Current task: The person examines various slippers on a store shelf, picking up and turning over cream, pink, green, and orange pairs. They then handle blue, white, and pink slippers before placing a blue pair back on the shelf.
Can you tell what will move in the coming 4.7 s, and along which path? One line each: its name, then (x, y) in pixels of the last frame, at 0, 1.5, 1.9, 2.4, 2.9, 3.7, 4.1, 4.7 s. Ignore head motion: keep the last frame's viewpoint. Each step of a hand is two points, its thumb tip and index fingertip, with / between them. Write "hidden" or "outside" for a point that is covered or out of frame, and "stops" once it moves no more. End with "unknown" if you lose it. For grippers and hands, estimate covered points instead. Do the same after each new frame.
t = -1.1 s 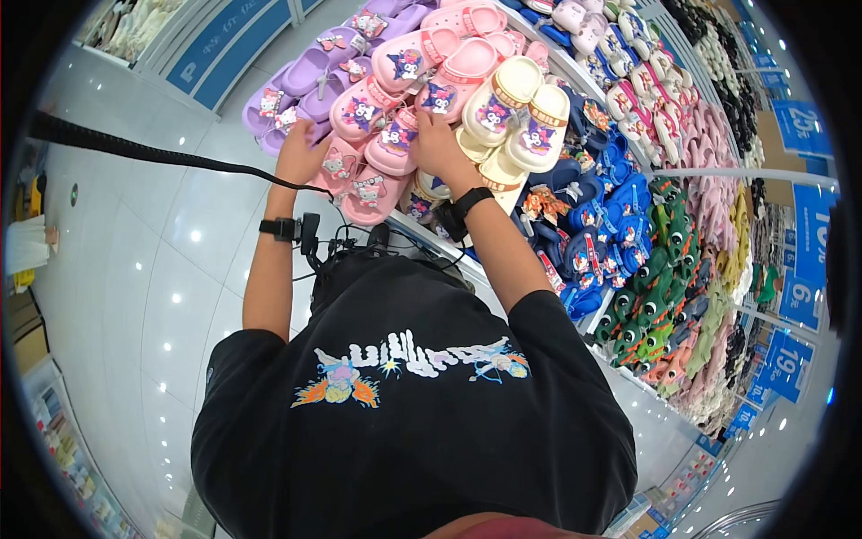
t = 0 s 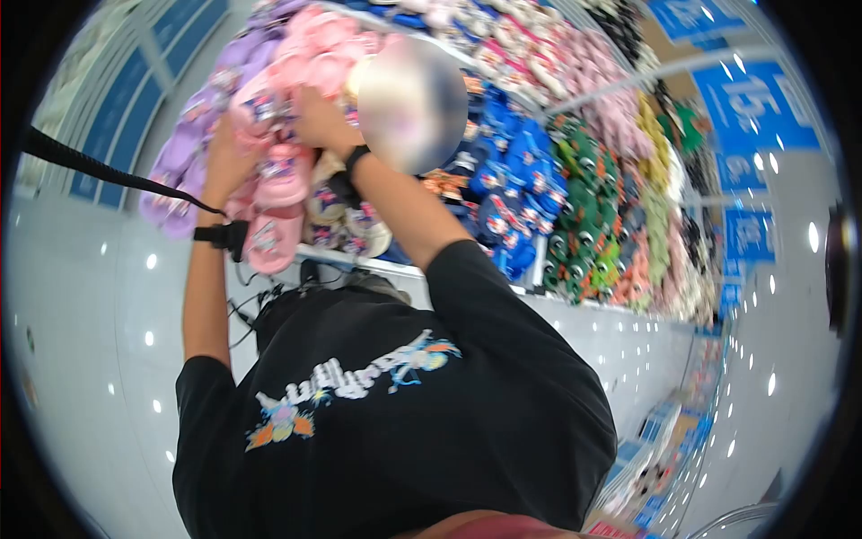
pair of pink clogs with purple cartoon charms: (271, 151) (260, 171) (255, 175) (259, 189) (260, 170) stops
left hand: (260, 141)/(231, 108) (225, 211)/(207, 212) (271, 248)/(258, 258) (271, 263)/(270, 269) (274, 247)/(275, 255) (228, 249)/(230, 251) (220, 256)/(223, 265) (167, 296)/(167, 288)
right hand: (294, 123)/(300, 97) (340, 185)/(342, 176) (274, 188)/(275, 138) (283, 207)/(274, 146) (285, 197)/(276, 140) (334, 228)/(333, 200) (353, 226)/(351, 213) (472, 175)/(471, 171)

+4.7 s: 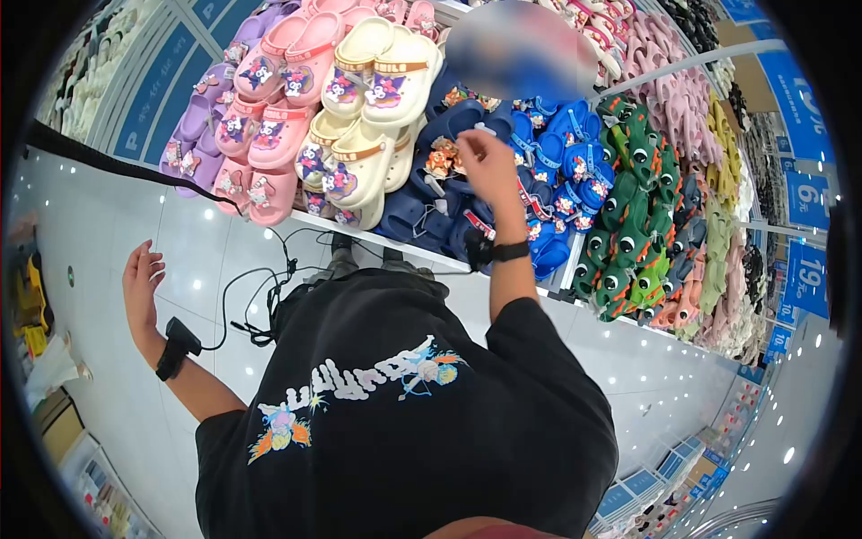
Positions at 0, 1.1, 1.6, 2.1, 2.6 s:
left hand: (144, 249)/(151, 241) (306, 304)/(307, 300) (320, 288)/(322, 287) (325, 274)/(326, 276) (312, 296)/(315, 295)
right hand: (459, 144)/(461, 140) (478, 61)/(473, 63) (475, 60)/(473, 62) (480, 71)/(482, 72) (478, 71)/(482, 79)

